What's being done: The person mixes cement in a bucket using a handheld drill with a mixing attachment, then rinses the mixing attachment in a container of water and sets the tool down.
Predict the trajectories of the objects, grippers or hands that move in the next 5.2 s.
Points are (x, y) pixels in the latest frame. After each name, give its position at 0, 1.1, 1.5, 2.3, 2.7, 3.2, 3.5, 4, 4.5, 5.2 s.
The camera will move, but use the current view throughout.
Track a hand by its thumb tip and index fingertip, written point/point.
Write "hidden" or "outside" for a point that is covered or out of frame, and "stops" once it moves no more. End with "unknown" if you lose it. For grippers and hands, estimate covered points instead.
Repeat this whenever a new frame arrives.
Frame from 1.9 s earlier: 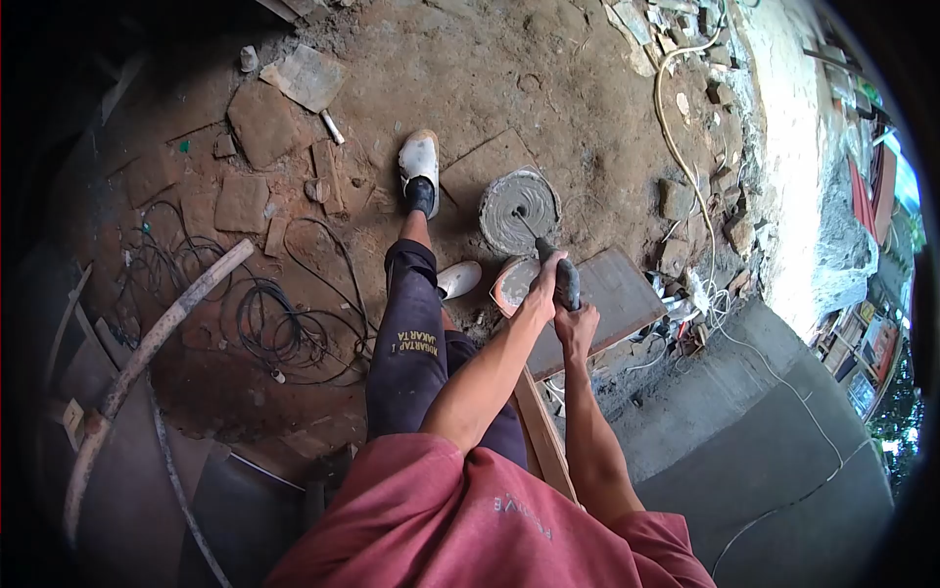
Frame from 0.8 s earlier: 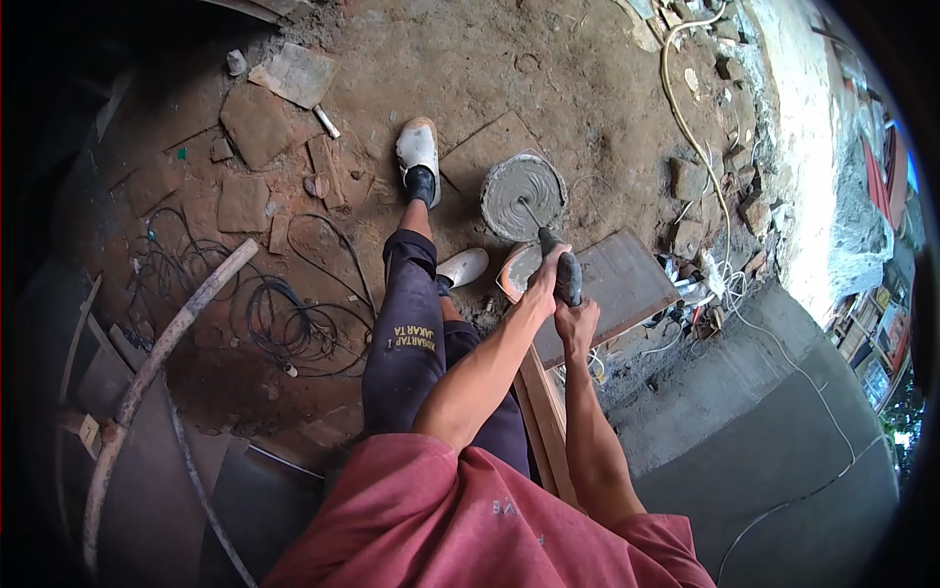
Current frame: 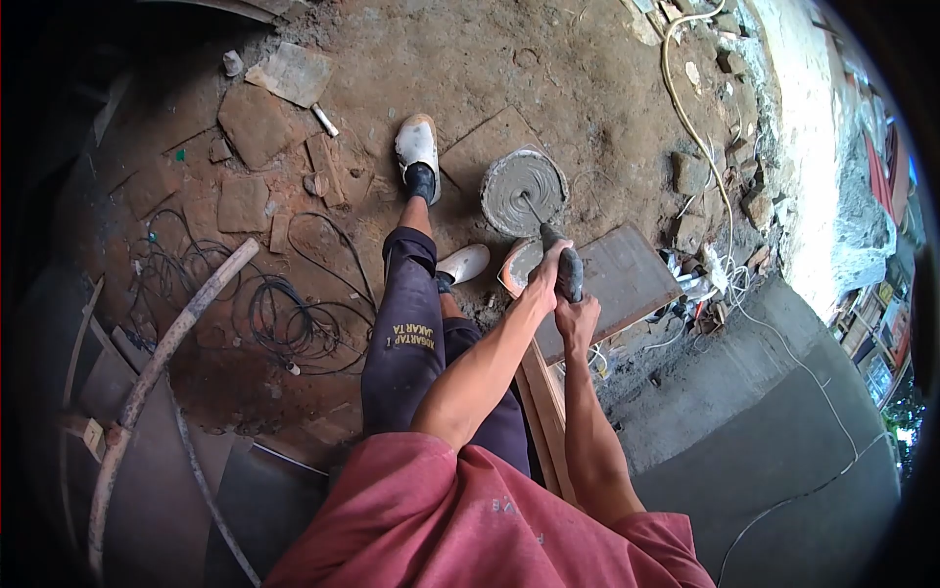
grey drill with mixing attachment: (562, 256) (562, 253) (562, 254) (563, 254) (562, 252) (584, 284) (594, 315) (557, 263) (583, 289) (578, 257)
left hand: (569, 236)/(570, 255) (569, 234)/(568, 252) (569, 234)/(570, 252) (569, 233)/(568, 252) (568, 231)/(565, 250) (505, 303)/(475, 280) (403, 334)/(351, 302) (443, 340)/(386, 283) (441, 309)/(384, 254) (443, 309)/(389, 252)
right hand: (559, 288)/(568, 291) (559, 285)/(567, 291) (561, 284)/(571, 291) (559, 281)/(571, 289) (559, 279)/(571, 284) (592, 330)/(598, 331) (603, 366)/(608, 365) (569, 294)/(570, 283) (600, 339)/(607, 339) (598, 296)/(602, 294)

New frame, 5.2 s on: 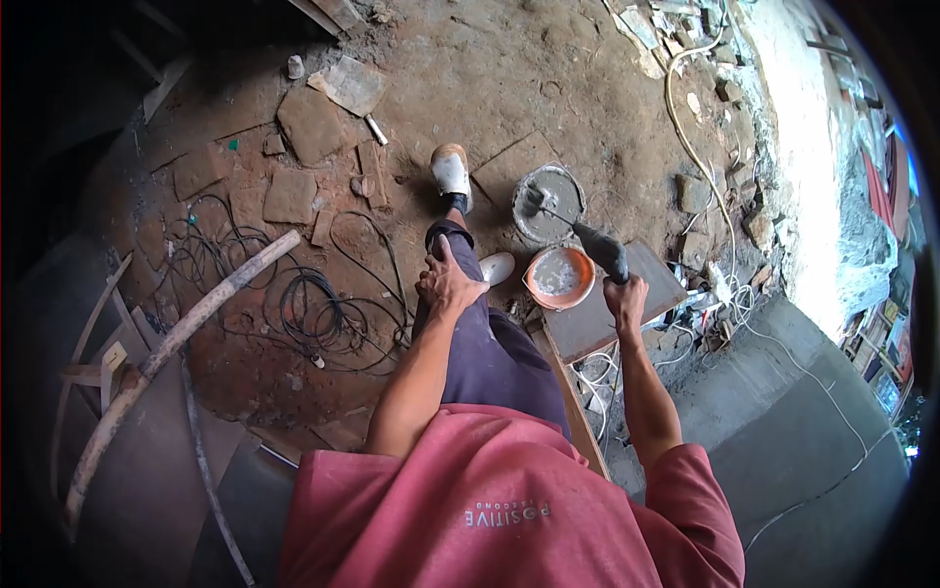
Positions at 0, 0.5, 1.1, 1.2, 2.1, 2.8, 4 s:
grey drill with mixing attachment: (596, 244) (603, 250) (630, 273) (621, 267) (594, 238) (604, 272) (585, 238)
right hand: (614, 276)/(617, 276) (613, 280)/(617, 283) (645, 310)/(650, 313) (635, 299)/(639, 301) (606, 270)/(613, 272) (625, 312)/(629, 312) (588, 263)/(598, 270)

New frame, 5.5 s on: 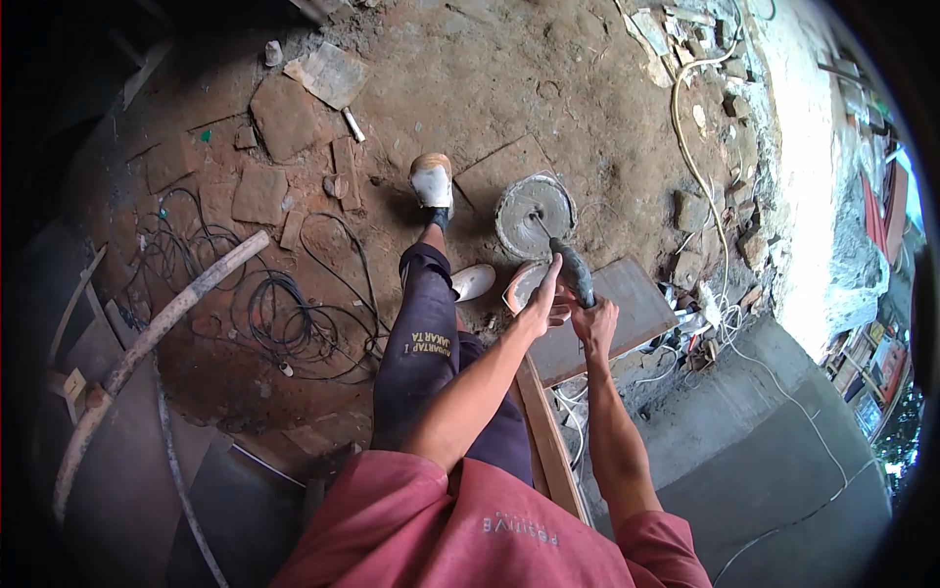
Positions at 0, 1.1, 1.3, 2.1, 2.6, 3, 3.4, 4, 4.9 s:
grey drill with mixing attachment: (571, 266) (573, 265) (574, 267) (576, 268) (576, 274) (557, 280) (530, 283) (534, 292) (549, 286)
left hand: (556, 255)/(563, 285) (581, 249)/(581, 269) (582, 247)/(580, 267) (586, 250)/(585, 271) (583, 256)/(585, 271) (555, 267)/(561, 286) (524, 280)/(533, 303) (530, 291)/(535, 310) (551, 279)/(553, 292)
right hand: (578, 296)/(584, 297) (576, 295)/(585, 301) (577, 292)/(588, 300) (575, 296)/(585, 303) (573, 304)/(580, 308) (604, 297)/(594, 298) (548, 287)/(541, 284) (561, 255)/(556, 251) (673, 216)/(688, 211)

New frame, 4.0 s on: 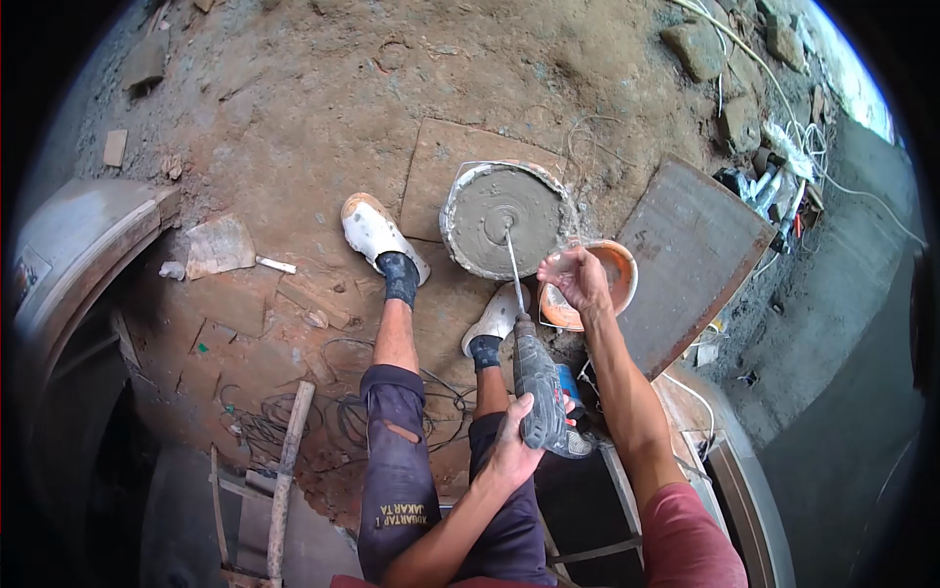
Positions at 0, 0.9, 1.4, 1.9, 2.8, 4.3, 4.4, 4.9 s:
grey drill with mixing attachment: (536, 375) (549, 363) (554, 362) (572, 342) (586, 348) (585, 328) stops
left hand: (523, 391)/(554, 387) (541, 364)/(564, 358) (558, 370)/(578, 365) (591, 378)/(566, 317) (575, 316)/(594, 337) (579, 312)/(610, 310) stops
right hand: (569, 248)/(558, 248) (686, 137)/(708, 106) (336, 358)/(322, 343) (613, 238)/(671, 108) (463, 502)/(470, 465) (590, 383)/(612, 369) (593, 377)/(618, 370) (593, 371)/(620, 368)

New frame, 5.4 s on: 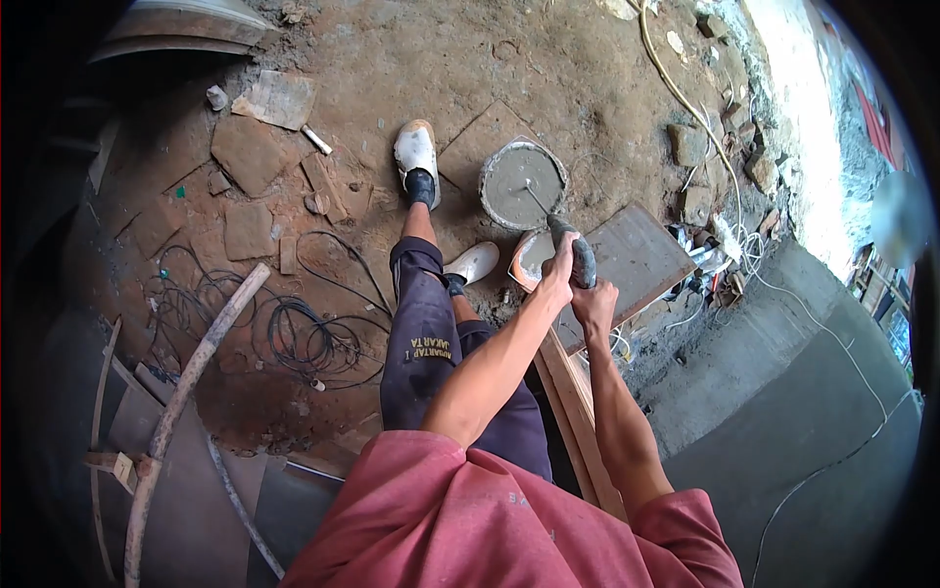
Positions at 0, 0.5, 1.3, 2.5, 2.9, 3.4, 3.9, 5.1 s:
left hand: (572, 229)/(581, 244) (570, 224)/(581, 238) (562, 218)/(574, 235) (568, 222)/(579, 239) (571, 228)/(578, 242) (559, 234)/(563, 251) (562, 219)/(569, 237) (585, 237)/(581, 257)
right hand: (571, 272)/(585, 280) (570, 266)/(585, 274) (565, 272)/(578, 276) (567, 267)/(583, 275) (570, 273)/(585, 283) (562, 281)/(577, 289) (560, 263)/(575, 270) (579, 284)/(595, 297)

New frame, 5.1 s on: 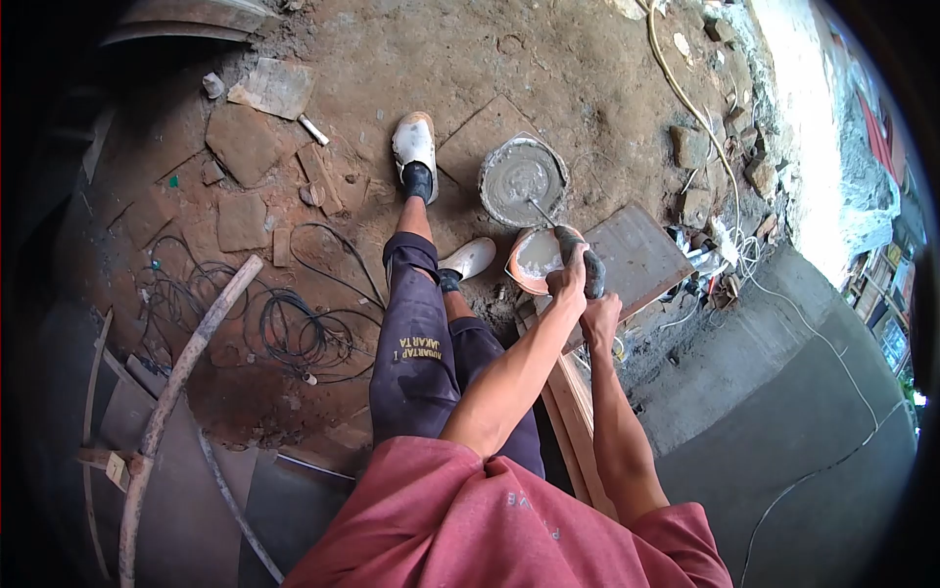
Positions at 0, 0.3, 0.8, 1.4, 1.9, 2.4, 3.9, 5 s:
grey drill with mixing attachment: (579, 256) (567, 257) (560, 243) (573, 229) (584, 240) (573, 254) (561, 225) (587, 238)
left hand: (586, 238)/(581, 257) (572, 238)/(571, 259) (559, 230)/(562, 243) (577, 211)/(579, 231) (585, 225)/(583, 241) (574, 240)/(570, 258) (557, 208)/(567, 226) (589, 222)/(585, 242)
right hand: (579, 285)/(593, 299) (565, 289)/(581, 296) (557, 275)/(572, 280) (571, 255)/(585, 264) (579, 267)/(595, 276) (570, 285)/(584, 294) (559, 252)/(576, 259) (585, 264)/(600, 274)

